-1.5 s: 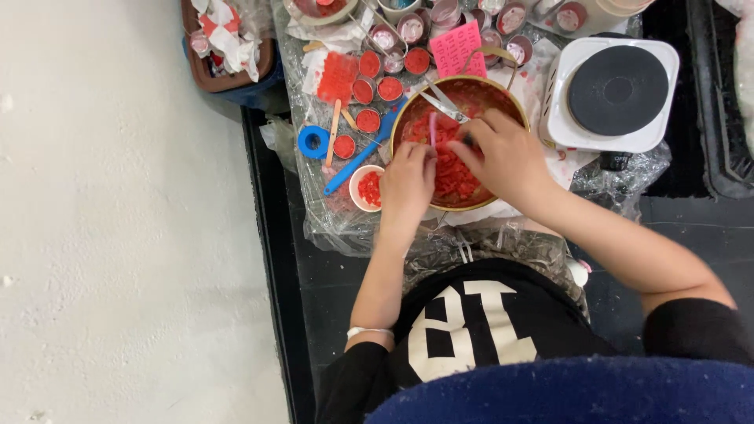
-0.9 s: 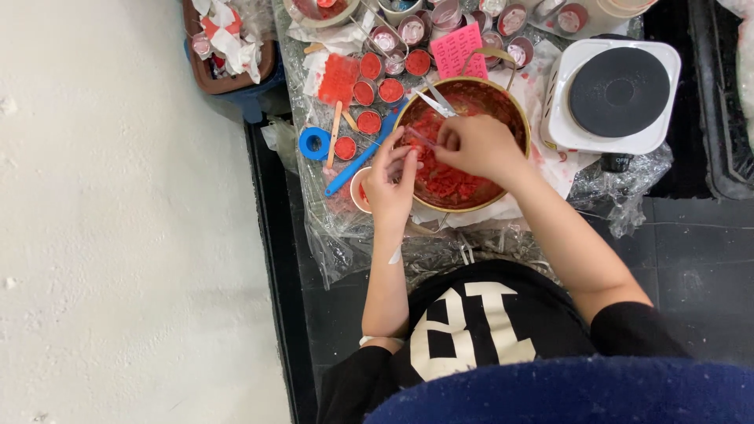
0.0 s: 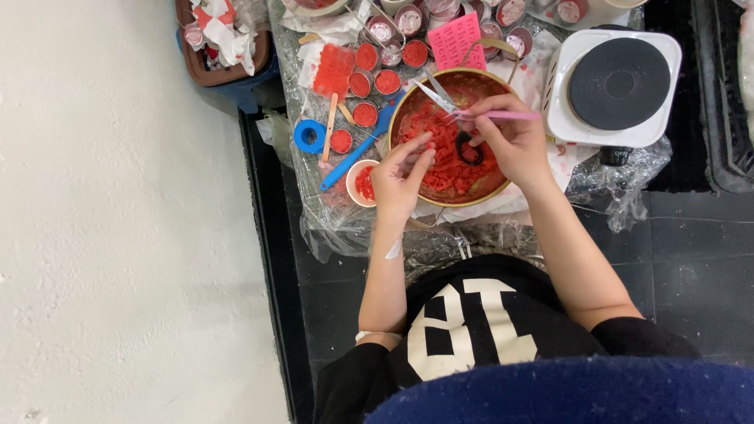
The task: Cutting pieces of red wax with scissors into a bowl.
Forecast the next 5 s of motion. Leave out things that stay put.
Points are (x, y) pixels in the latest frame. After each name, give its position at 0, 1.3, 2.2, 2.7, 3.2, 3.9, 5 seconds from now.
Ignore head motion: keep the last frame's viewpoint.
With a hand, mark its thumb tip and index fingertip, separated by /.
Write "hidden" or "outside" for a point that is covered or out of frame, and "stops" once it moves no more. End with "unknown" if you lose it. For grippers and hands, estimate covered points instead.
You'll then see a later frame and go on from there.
pink tweezers: (497, 115) (488, 149) (483, 152) (480, 152) (483, 151) (484, 137) (503, 112)
left hand: (431, 155)/(427, 134) (432, 156)/(428, 141) (437, 160)/(433, 144) (439, 159)/(437, 142) (440, 161)/(437, 147) (440, 159)/(437, 151) (407, 166)/(407, 152)
right hand: (480, 119)/(478, 110) (467, 153)/(473, 155) (463, 157)/(466, 154) (458, 157)/(461, 153) (459, 161)/(467, 153) (470, 146)/(471, 138) (492, 121)/(485, 124)

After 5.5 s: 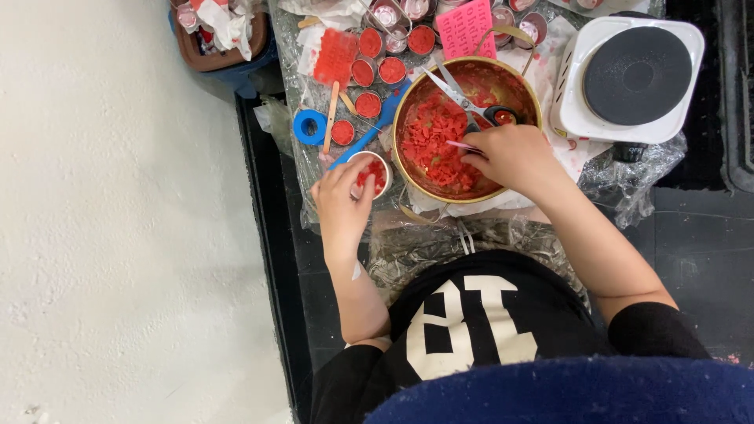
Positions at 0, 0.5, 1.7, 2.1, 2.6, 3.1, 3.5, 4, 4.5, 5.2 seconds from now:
pink tweezers: (464, 146) (485, 138) (493, 132) (493, 128) (509, 120) (452, 122) (466, 119) (476, 127) (337, 134) (373, 137)
left hand: (373, 177)/(367, 160) (456, 160)/(453, 145) (451, 151)/(451, 146) (450, 149)/(452, 142) (440, 165)/(442, 152) (436, 166)/(439, 145) (444, 169)/(439, 147) (450, 176)/(440, 157) (322, 162)/(316, 160) (339, 82)/(312, 51)
right hand: (464, 160)/(468, 151) (465, 155)/(465, 148) (466, 150)/(467, 146) (465, 143)/(463, 142) (483, 127)/(481, 118) (458, 143)/(445, 118) (461, 143)/(460, 117) (456, 152)/(464, 136) (480, 155)/(487, 124) (481, 145)/(496, 105)

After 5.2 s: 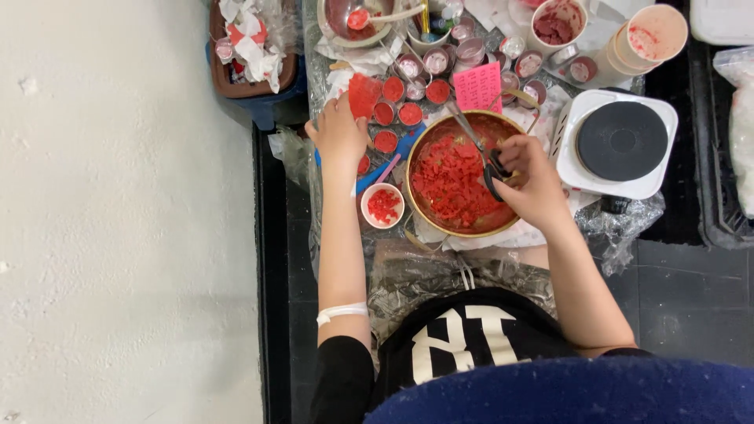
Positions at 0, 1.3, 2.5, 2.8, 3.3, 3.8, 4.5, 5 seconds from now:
black-handled scissors: (481, 148) (504, 200) (519, 140) (524, 142) (509, 145) (518, 141) (537, 141) (522, 143)
red wax sheet: (364, 94) (460, 168) (458, 168) (453, 165) (446, 163) (449, 166) (446, 165) (460, 170)
left hand: (364, 118)/(345, 89) (449, 168)/(447, 146) (466, 179)/(457, 154) (460, 170)/(449, 148) (451, 172)/(440, 155) (457, 173)/(445, 158) (452, 173)/(440, 152) (470, 179)/(467, 170)
right hand: (492, 180)/(507, 146) (518, 239)/(487, 207) (487, 175)/(499, 150) (488, 173)/(505, 150) (478, 175)/(496, 151) (484, 174)/(502, 145) (500, 168)/(518, 142) (491, 165)/(511, 144)

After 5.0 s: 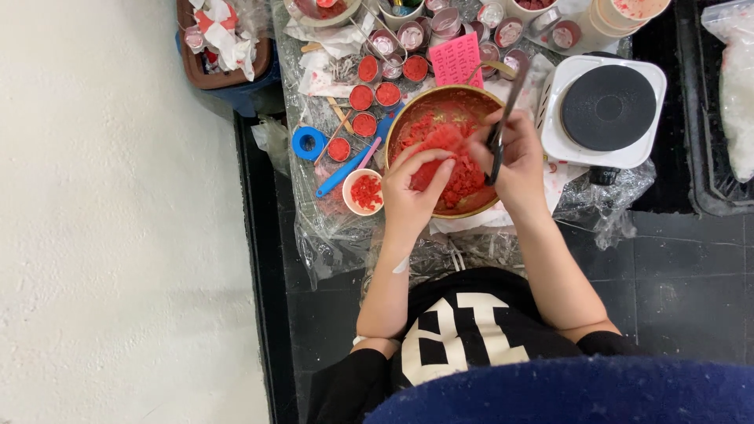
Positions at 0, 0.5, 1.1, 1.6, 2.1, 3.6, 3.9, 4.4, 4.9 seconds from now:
black-handled scissors: (502, 121) (514, 117) (506, 120) (503, 139) (503, 142) (478, 161) (485, 156) (475, 164) (519, 119)
red wax sheet: (438, 154) (450, 157) (444, 157) (446, 162) (450, 154) (443, 147) (444, 147) (447, 145) (458, 143)
left hand: (449, 163)/(445, 154) (362, 177)/(356, 171) (437, 165)/(425, 139) (437, 164)/(430, 153) (446, 164)/(442, 156) (437, 165)/(438, 165) (440, 166)/(438, 165) (432, 160)/(433, 161) (426, 159)/(428, 151)
right hand: (470, 147)/(490, 123) (478, 146)/(493, 123) (474, 149)/(484, 128) (462, 165)/(482, 141) (455, 165)/(478, 143) (449, 172)/(468, 149) (453, 170)/(472, 148) (447, 171)/(470, 150) (472, 146)/(494, 123)

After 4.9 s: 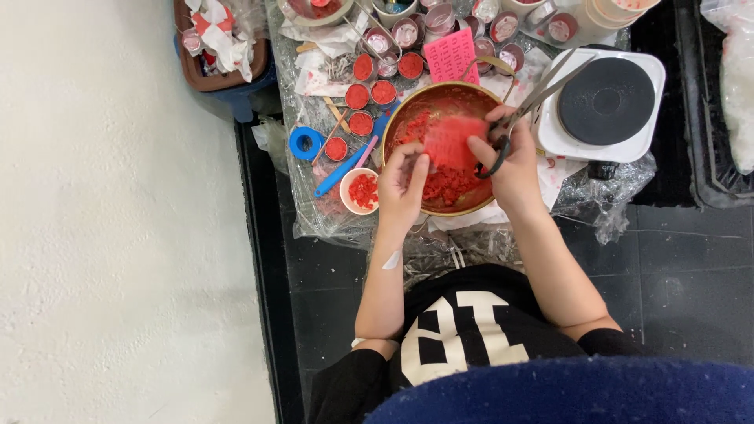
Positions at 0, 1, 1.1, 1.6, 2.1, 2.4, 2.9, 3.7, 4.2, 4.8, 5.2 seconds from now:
black-handled scissors: (516, 115) (562, 141) (507, 168) (465, 200) (465, 198) (466, 199) (468, 202) (470, 205) (473, 205) (480, 205) (479, 203)
red wax sheet: (455, 141) (437, 134) (428, 128) (425, 125) (428, 127) (431, 130) (434, 131) (447, 141) (447, 142) (460, 147) (449, 145)
left hand: (423, 158)/(425, 150) (428, 163)/(424, 156) (419, 153)/(417, 150) (417, 155)/(417, 144) (428, 161)/(426, 145) (425, 162)/(425, 149) (425, 166)/(420, 150) (427, 169)/(423, 159) (427, 172)/(427, 162) (431, 170)/(437, 159) (439, 171)/(432, 157)
right hand: (469, 144)/(491, 120) (516, 163)/(527, 139) (481, 192)/(496, 184) (461, 229)/(467, 227) (464, 230)/(468, 226) (467, 232)/(473, 230) (469, 237)/(474, 227) (476, 247)/(476, 228) (479, 248)/(480, 233) (481, 244)/(486, 228) (482, 244)/(485, 228)

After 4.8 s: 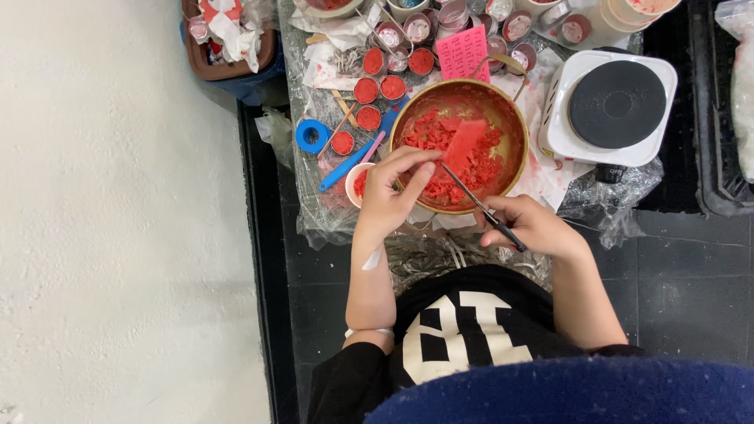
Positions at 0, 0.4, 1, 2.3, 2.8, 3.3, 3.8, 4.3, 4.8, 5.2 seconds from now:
black-handled scissors: (479, 205) (479, 203) (481, 206) (488, 200) (510, 180) (486, 152) (507, 130) (494, 135) (470, 195) (467, 193)
red wax sheet: (463, 146) (452, 144) (465, 156) (465, 157) (468, 166) (463, 173) (447, 166) (448, 151) (420, 133) (422, 135)
left hand: (432, 169)/(440, 157) (440, 170)/(435, 156) (434, 170)/(447, 160) (445, 164)/(442, 147) (439, 161)/(441, 150) (451, 172)/(452, 160) (379, 170)/(372, 166) (456, 172)/(431, 129) (417, 144)/(413, 124) (421, 145)/(414, 127)
right hand: (479, 244)/(484, 228) (480, 244)/(483, 228) (484, 246)/(489, 230) (487, 238)/(490, 226) (492, 215)/(490, 197) (462, 177)/(462, 171) (478, 153)/(477, 155) (479, 151)/(473, 151) (464, 225)/(459, 217) (466, 230)/(466, 229)

